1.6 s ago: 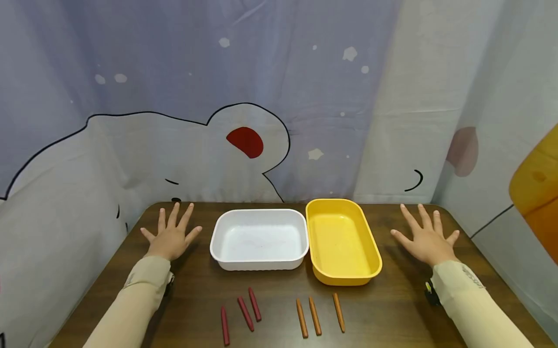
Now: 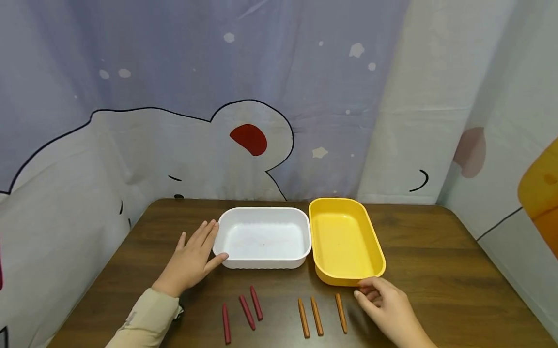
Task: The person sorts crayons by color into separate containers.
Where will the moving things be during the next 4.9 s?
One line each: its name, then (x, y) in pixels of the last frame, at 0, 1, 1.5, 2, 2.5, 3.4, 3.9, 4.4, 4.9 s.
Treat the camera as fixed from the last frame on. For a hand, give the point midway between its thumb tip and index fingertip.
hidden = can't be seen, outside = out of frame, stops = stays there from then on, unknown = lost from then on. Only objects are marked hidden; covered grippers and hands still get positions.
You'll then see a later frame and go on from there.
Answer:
orange crayon: (341, 313) (343, 310) (340, 309) (341, 297) (341, 263) (328, 243) (318, 250) stops
right hand: (351, 287) (336, 301) (333, 301) (330, 285) (333, 251) (325, 234) (325, 235) (327, 238) (327, 255)

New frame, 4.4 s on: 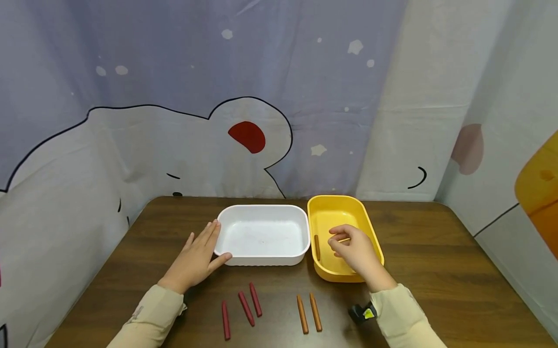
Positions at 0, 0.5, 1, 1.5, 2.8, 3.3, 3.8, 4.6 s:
orange crayon: (316, 312) (316, 312) (316, 312) (316, 312) (319, 307) (321, 298) (325, 291) (331, 253)
right hand: (326, 236) (325, 252) (318, 281) (312, 297) (315, 301) (315, 293) (317, 282) (325, 246)

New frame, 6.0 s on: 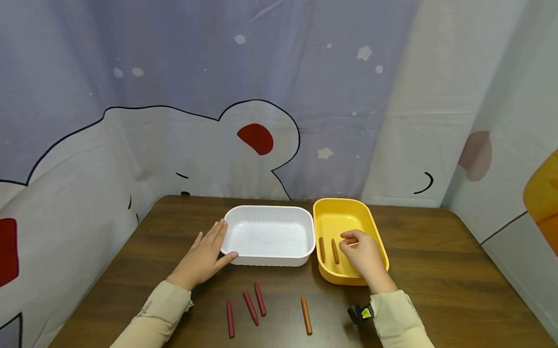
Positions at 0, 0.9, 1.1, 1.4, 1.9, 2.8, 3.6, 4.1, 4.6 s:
orange crayon: (306, 315) (306, 315) (306, 315) (306, 315) (306, 315) (307, 308) (313, 294) (325, 276) (345, 256)
right hand: (338, 239) (319, 266) (314, 274) (305, 287) (300, 299) (301, 303) (305, 289) (318, 268) (339, 245)

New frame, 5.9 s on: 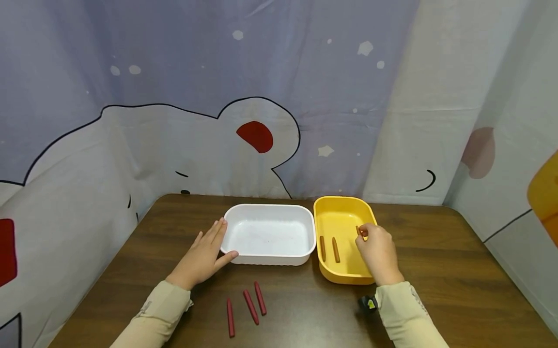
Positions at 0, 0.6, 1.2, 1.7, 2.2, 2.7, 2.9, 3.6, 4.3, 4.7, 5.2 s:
orange crayon: (362, 238) hidden hidden (369, 254) stops
dark red crayon: (261, 298) (261, 298) (261, 298) (261, 298) (261, 298) (261, 298) (261, 298) (260, 299) (263, 288) (266, 285) (267, 275)
right hand: (355, 232) (357, 234) (333, 238) (305, 256) (278, 273) (264, 287) (260, 290) (259, 291) (261, 287) (262, 282) (258, 268)

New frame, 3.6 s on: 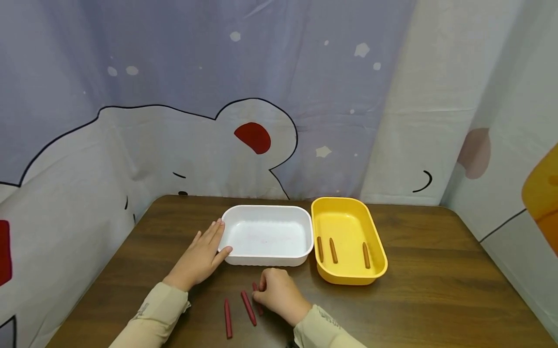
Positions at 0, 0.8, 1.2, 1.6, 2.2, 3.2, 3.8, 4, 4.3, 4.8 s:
dark red crayon: (258, 300) (261, 289) (263, 286) (264, 276) (261, 252) (255, 237) (232, 237) stops
right hand: (257, 292) (259, 288) (259, 283) (256, 269) (253, 245) (251, 230) (250, 226) (252, 226) (254, 227) (255, 234)

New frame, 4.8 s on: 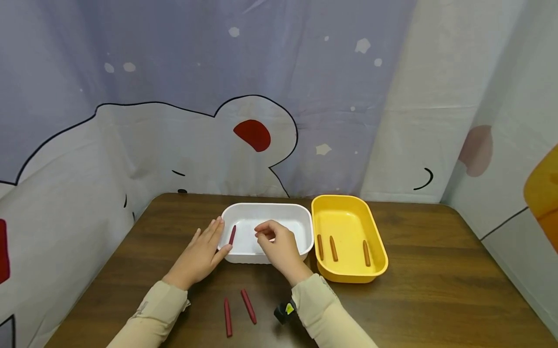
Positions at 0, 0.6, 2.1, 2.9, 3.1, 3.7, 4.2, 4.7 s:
dark red crayon: (248, 306) (248, 306) (248, 300) (252, 291) (254, 288) (256, 284) (257, 269) (259, 243)
right hand: (255, 232) (251, 257) (247, 297) (252, 292) (252, 288) (248, 275) (249, 260) (253, 235)

